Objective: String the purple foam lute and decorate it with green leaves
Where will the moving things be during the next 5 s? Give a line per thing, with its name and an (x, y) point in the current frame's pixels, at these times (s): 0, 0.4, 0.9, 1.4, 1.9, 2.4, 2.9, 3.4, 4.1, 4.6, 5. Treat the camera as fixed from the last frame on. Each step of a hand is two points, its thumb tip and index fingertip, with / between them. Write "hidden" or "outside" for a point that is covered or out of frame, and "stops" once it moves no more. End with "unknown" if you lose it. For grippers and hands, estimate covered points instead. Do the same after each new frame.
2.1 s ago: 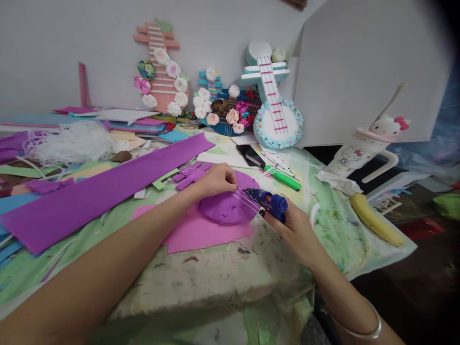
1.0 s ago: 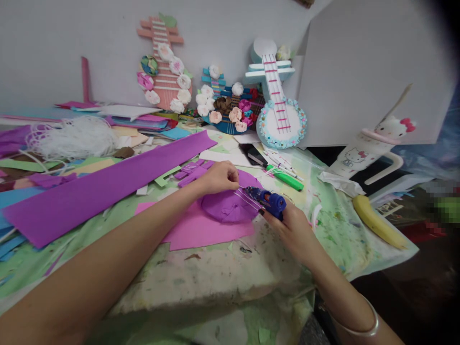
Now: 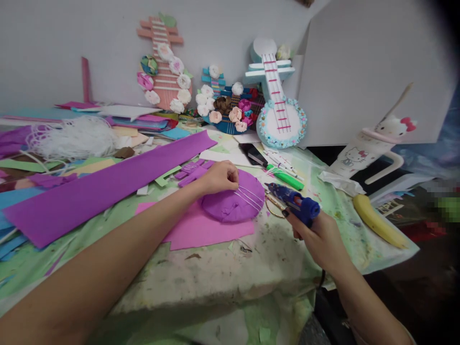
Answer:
purple foam lute: (228, 197) (228, 197) (228, 197) (228, 197) (228, 197) (228, 197) (228, 197) (227, 195) (226, 186) (221, 131) (204, 147)
blue hot glue gun: (295, 203) (324, 204) (330, 210) (337, 216) stops
left hand: (234, 185)/(236, 186) (235, 186)/(236, 186) (235, 185)/(238, 185) (234, 185)/(235, 185) (235, 185)/(235, 186) (235, 186)/(236, 185) (234, 185)/(241, 187) (230, 185)/(240, 188) (215, 179)/(225, 182) (204, 153)/(215, 162) (203, 165)/(203, 169)
right hand: (288, 212)/(292, 217) (322, 215)/(331, 211) (310, 197)/(304, 193) (254, 188)/(259, 179) (255, 191)/(257, 179) (276, 180)/(270, 175) (272, 185)/(264, 183) (264, 186)/(264, 179) (260, 176)/(264, 181) (241, 168)/(243, 178) (210, 186)/(208, 192)

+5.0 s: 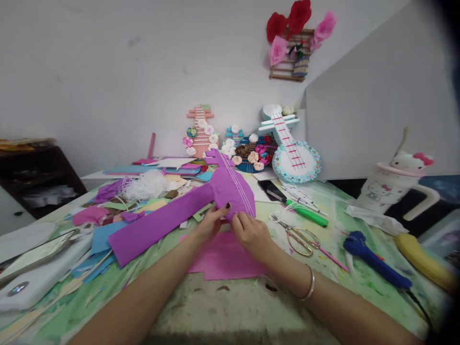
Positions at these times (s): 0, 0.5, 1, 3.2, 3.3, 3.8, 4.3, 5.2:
purple foam lute: (231, 190) (234, 189) (247, 199) (249, 206) (248, 205) (249, 208) (268, 191) (273, 189)
left hand: (232, 205)/(231, 208) (224, 208)/(222, 211) (234, 219)/(232, 218) unknown
right hand: (236, 222)/(234, 227) (236, 224)/(233, 220) (271, 200)/(267, 198) (270, 198)/(268, 189) (270, 198)/(268, 190) (270, 200)/(269, 194) (286, 195)/(289, 194) (291, 193)/(294, 191)

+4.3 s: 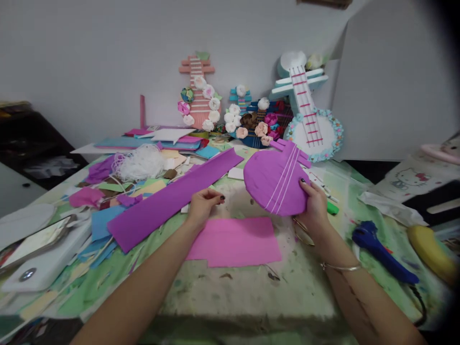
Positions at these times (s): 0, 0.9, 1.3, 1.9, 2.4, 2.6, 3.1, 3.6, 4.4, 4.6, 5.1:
purple foam lute: (278, 178) (285, 177) (290, 176) (246, 211) (243, 214) stops
pink crepe paper sheet: (233, 241) (233, 241) (222, 224) (186, 181) (182, 180) stops
length of white string: hidden hidden hidden hidden hidden hidden hidden hidden (323, 175) (329, 168) (313, 156)
length of white string: hidden hidden hidden hidden hidden hidden hidden hidden (330, 177) (339, 170) (328, 163)
left hand: (226, 197)/(221, 196) (238, 220)/(227, 220) (212, 212)/(217, 216) (184, 173)/(186, 171) (207, 185)/(212, 188) (205, 188)/(211, 191) (216, 189)/(214, 192) (216, 193)/(212, 195) (211, 189)/(210, 192) (213, 185)/(210, 192) (303, 155)/(308, 153)
right hand: (299, 183)/(302, 181) (305, 182)/(309, 179) (312, 183)/(315, 180) (267, 195)/(264, 191) (268, 196)/(265, 193) (289, 191)/(283, 187) (339, 186)/(330, 182) (313, 192)/(316, 192) (334, 169)/(335, 168) (345, 153)/(341, 151) (336, 151)/(324, 147)

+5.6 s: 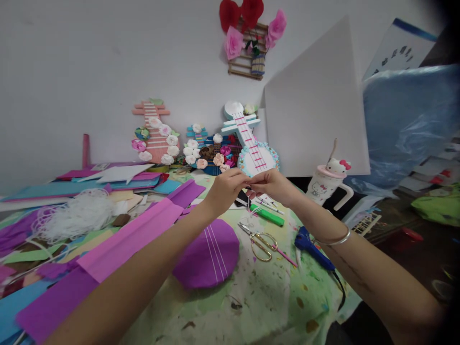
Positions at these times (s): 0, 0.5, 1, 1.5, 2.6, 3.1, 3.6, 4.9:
purple foam lute: (206, 249) (206, 249) (206, 249) (206, 249) (206, 249) (206, 249) (213, 255) (222, 280)
length of white string: (248, 193) (250, 193) (231, 166) (214, 184) (202, 241) (204, 245) (212, 250) (222, 278)
length of white string: (250, 201) (252, 202) (257, 219) (249, 268) stops
left hand: (247, 181)/(251, 184) (247, 181)/(246, 184) (198, 131)/(198, 134) (195, 139)/(195, 144) (195, 200)/(192, 200) (194, 204)/(192, 203) (196, 201)/(194, 200) (203, 203)/(200, 206)
right hand: (248, 189)/(243, 188) (249, 191)/(248, 193) (264, 206)/(266, 209) (274, 208)/(270, 207) (208, 276)/(205, 294) (210, 285)/(209, 295) (225, 303)/(225, 310) outside

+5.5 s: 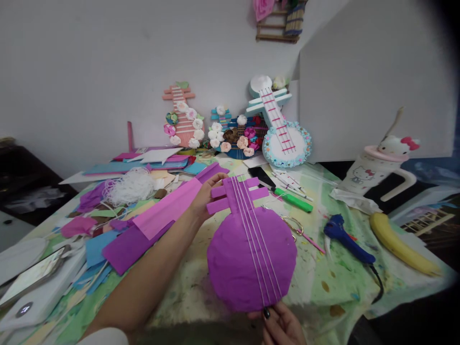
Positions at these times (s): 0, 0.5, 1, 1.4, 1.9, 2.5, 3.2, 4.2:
purple foam lute: (249, 249) (252, 231) (226, 173) (228, 202) (228, 212) stops
length of white string: (250, 245) (244, 258) (240, 275) (257, 282) (269, 293) (269, 293) (271, 289) (259, 299)
left hand: (229, 180)/(226, 179) (235, 172)/(232, 166) (233, 156)/(226, 148) (245, 223)/(247, 224) (241, 242)/(245, 243) (241, 251)/(244, 248) (235, 257)/(243, 250) (237, 295)/(236, 301)

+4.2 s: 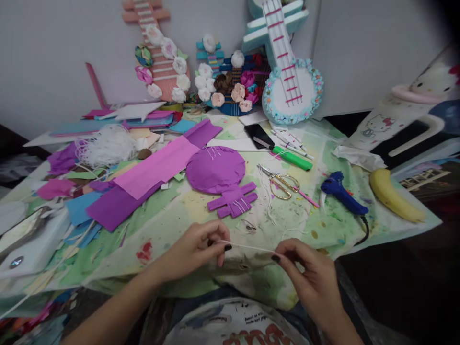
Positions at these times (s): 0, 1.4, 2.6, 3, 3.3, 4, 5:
blue hot glue gun: (342, 194) (342, 194) (377, 179) (340, 175) (350, 176) (294, 229) (263, 223)
length of white string: (250, 247) (244, 235) (251, 238) stops
small white paper scrap: (323, 200) (323, 200) (360, 197) (313, 200) (317, 189) (154, 111) hidden
left hand: (228, 245)/(227, 250) (226, 207)/(226, 208) (232, 201)/(232, 205) (263, 192)/(266, 188) (311, 200)/(317, 208) (160, 118)/(149, 119) (221, 216)/(234, 208)

